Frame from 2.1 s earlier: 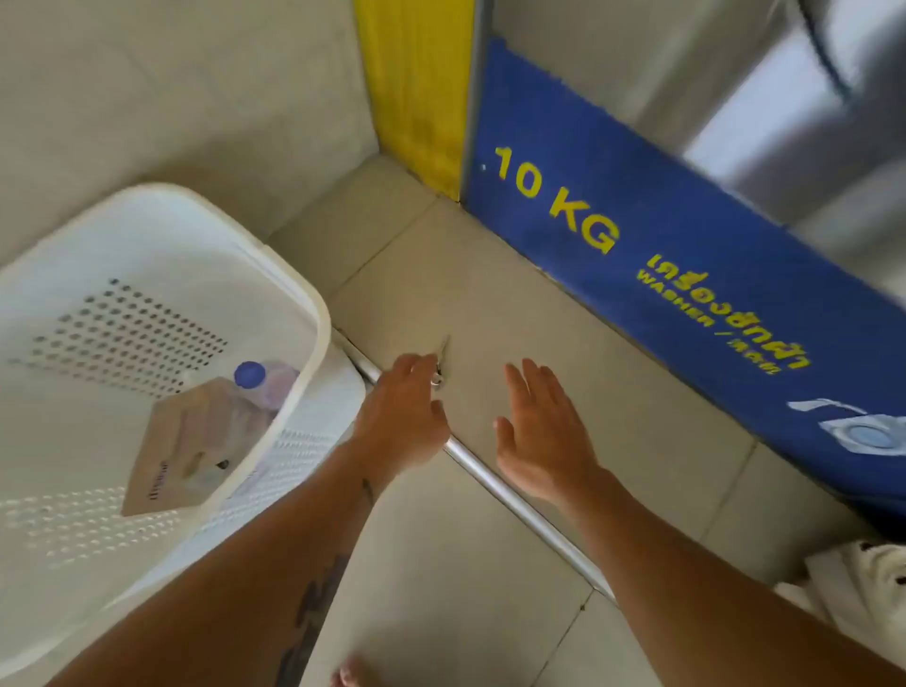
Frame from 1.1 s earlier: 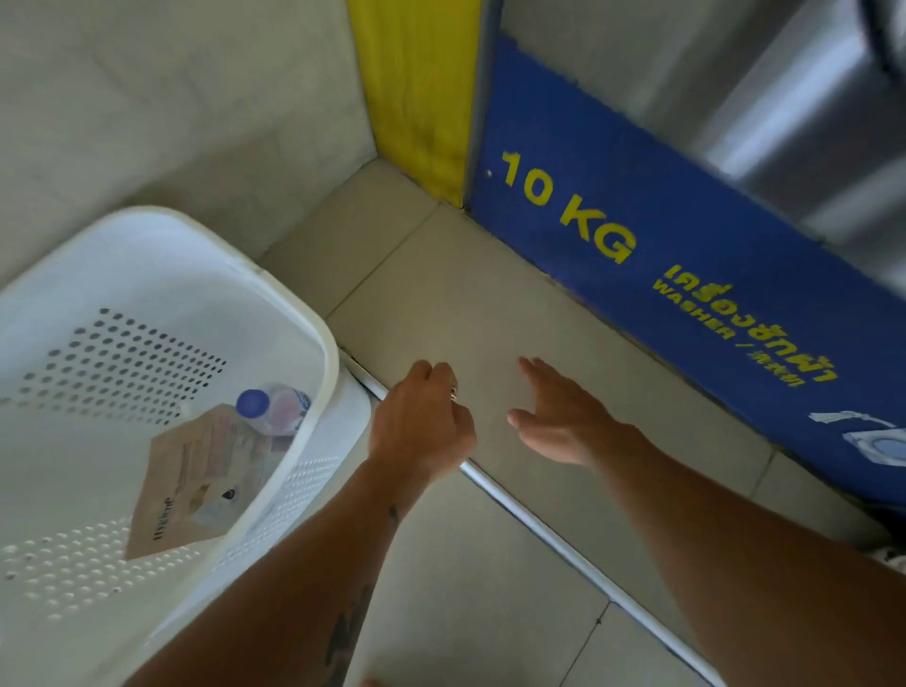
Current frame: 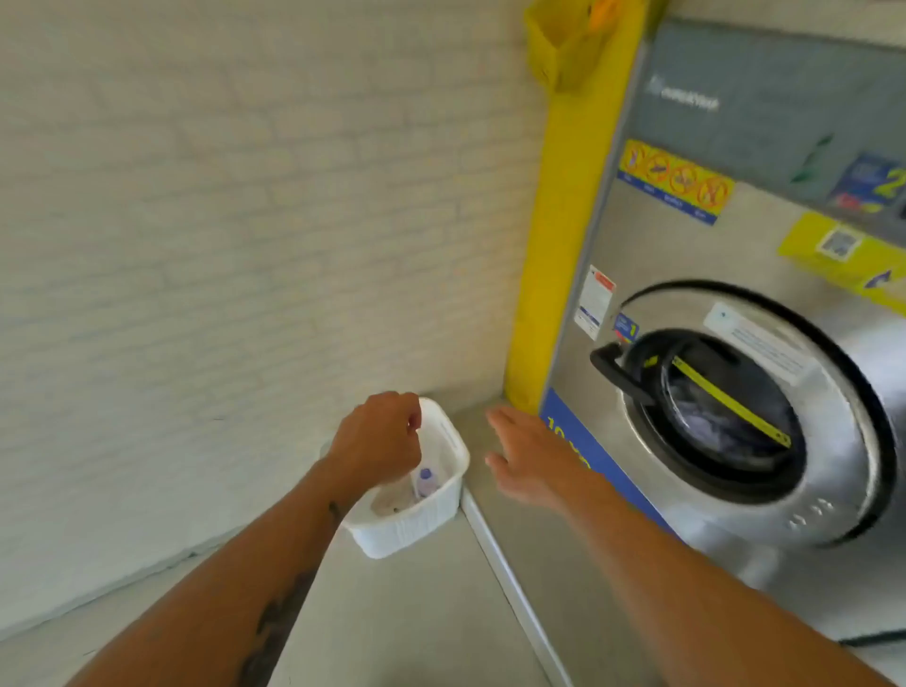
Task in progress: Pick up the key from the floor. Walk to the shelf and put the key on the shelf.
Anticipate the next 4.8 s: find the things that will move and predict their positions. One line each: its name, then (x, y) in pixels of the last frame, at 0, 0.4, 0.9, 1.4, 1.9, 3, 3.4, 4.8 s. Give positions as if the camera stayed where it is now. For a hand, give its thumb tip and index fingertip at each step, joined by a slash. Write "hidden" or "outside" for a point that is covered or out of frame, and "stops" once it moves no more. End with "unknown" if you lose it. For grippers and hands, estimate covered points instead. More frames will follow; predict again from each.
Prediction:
left hand: (399, 428)/(412, 425) (55, 518)/(92, 504) outside unknown
right hand: (486, 446)/(487, 409) (238, 451)/(240, 386) outside outside unknown

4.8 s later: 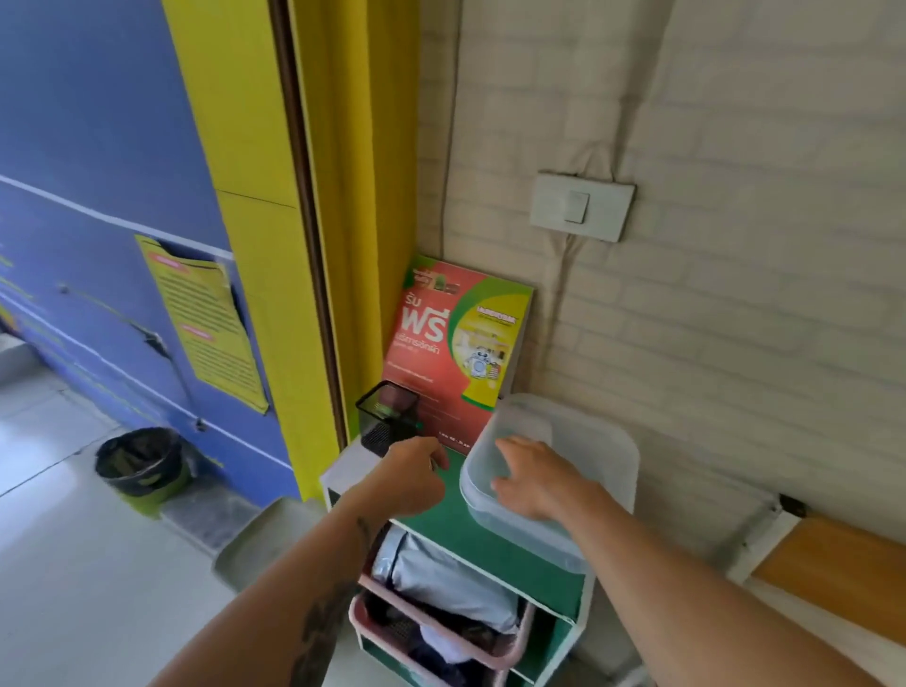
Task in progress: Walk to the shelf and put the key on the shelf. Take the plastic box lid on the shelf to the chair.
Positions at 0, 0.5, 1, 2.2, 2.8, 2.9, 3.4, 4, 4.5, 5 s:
clear plastic box lid: (556, 460) (556, 460) (556, 460) (556, 460) (548, 456) (547, 454) (545, 454) (549, 460) (554, 461) (612, 476)
left hand: (426, 479)/(446, 469) (424, 489)/(443, 472) (443, 474)/(457, 469) (468, 496)/(468, 478) (462, 489)/(468, 476) (462, 487)/(469, 475) (458, 462)/(471, 449) (507, 454)/(501, 407) (511, 445)/(505, 402) (562, 466)/(561, 411)
right hand: (495, 475)/(502, 444) (476, 480)/(501, 434) (468, 492)/(503, 437) (471, 501)/(502, 459) (477, 481)/(505, 464) (478, 475)/(506, 458) (511, 464)/(534, 431) (581, 479)/(619, 456) (592, 468)/(624, 451) (654, 508)/(700, 483)

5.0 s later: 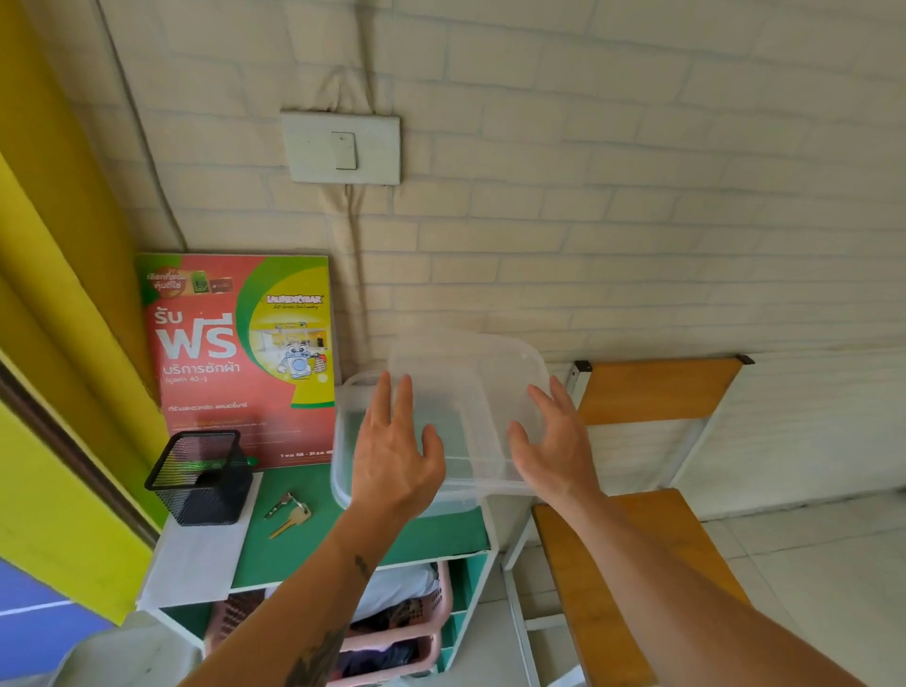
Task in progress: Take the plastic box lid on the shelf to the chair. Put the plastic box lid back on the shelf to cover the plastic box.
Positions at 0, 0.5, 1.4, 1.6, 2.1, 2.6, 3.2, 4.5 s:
small bunch of metal keys: (290, 513) (290, 513) (290, 513) (290, 513) (290, 513) (290, 513) (290, 513) (296, 485)
clear plastic box lid: (469, 411) (651, 472) (620, 564) (613, 572) stops
left hand: (433, 429)/(409, 377) (623, 475)/(589, 420) (600, 573)/(577, 539) (594, 583)/(574, 548) (589, 574)/(579, 546) (588, 524)/(597, 505) (394, 499)/(420, 475) (297, 491)/(304, 480)
right hand: (515, 423)/(537, 384) (684, 485)/(696, 456) (647, 573)/(651, 546) (641, 583)/(645, 553) (642, 566)/(640, 535) (627, 500)/(613, 462) (515, 453)/(503, 420) (476, 452)/(471, 404)

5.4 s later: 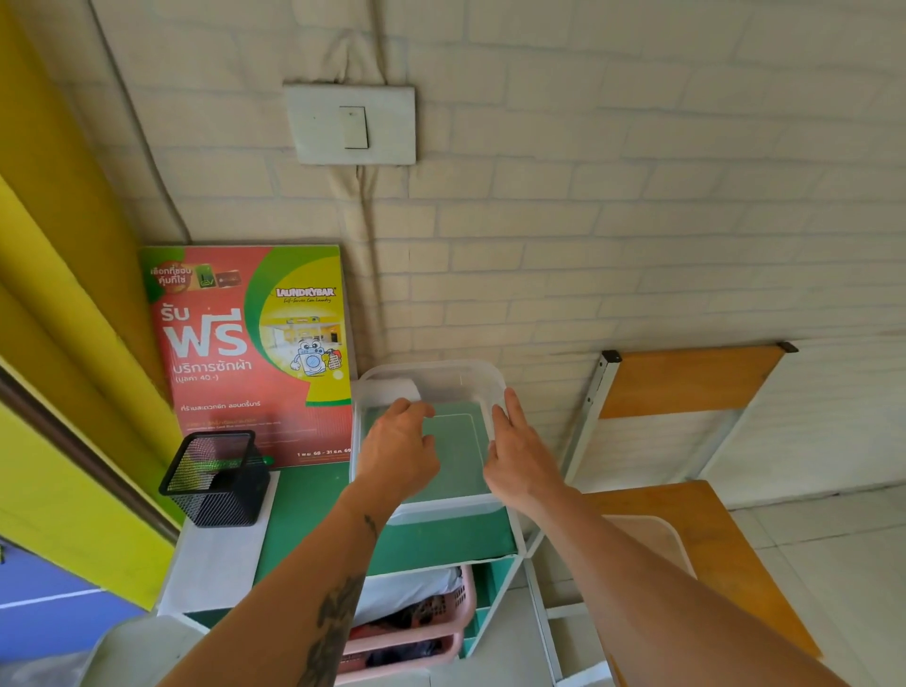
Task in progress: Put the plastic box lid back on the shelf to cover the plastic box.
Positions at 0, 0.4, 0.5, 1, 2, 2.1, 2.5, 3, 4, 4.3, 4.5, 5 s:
small bunch of metal keys: (395, 467) (432, 459) (432, 459) (432, 459) (432, 459) (432, 459) (432, 459) (432, 459) (432, 459) hidden hidden hidden
clear plastic box lid: (644, 552) (644, 552) (644, 552) (644, 552) (644, 552) (644, 552) (645, 571) (658, 567) (622, 409) (498, 404) (458, 411) (439, 424)
left hand: (426, 435)/(430, 410) (416, 439)/(434, 422) (421, 435)/(441, 421) (584, 454)/(609, 442) (633, 576)/(614, 542) (626, 580)/(606, 544) (626, 594)/(614, 559) (631, 571)/(624, 544) (576, 417)/(560, 369) (453, 411)/(434, 367) (410, 418)/(396, 379) (392, 430)/(378, 392)
right hand: (491, 449)/(493, 400) (493, 440)/(497, 395) (502, 436)/(505, 393) (659, 476)/(656, 436) (691, 577)/(687, 548) (681, 577)/(680, 546) (669, 584)/(673, 556) (694, 576)/(688, 556) (679, 411)/(674, 379) (544, 403)/(554, 369) (500, 414)/(510, 390) (473, 426)/(488, 408)

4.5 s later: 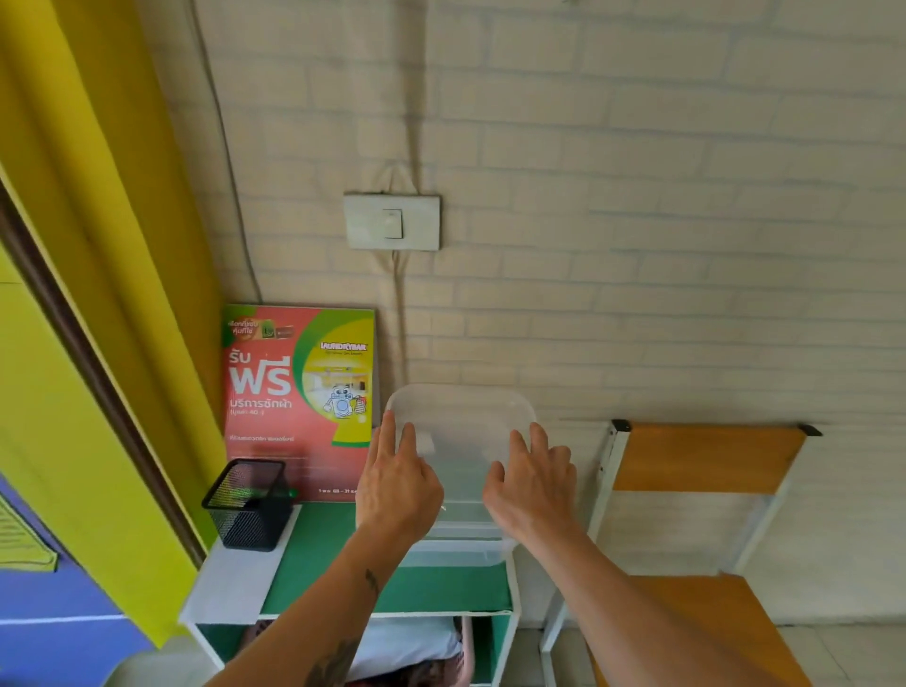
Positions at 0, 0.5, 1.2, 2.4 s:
clear plastic box lid: (462, 459) (445, 471) stops
left hand: (417, 460)/(409, 424) (402, 471)/(394, 437) (400, 476)/(390, 441) (430, 469)/(415, 429)
right hand: (498, 463)/(512, 444) (476, 475)/(492, 461) (470, 475)/(492, 454) (464, 467)/(482, 426)

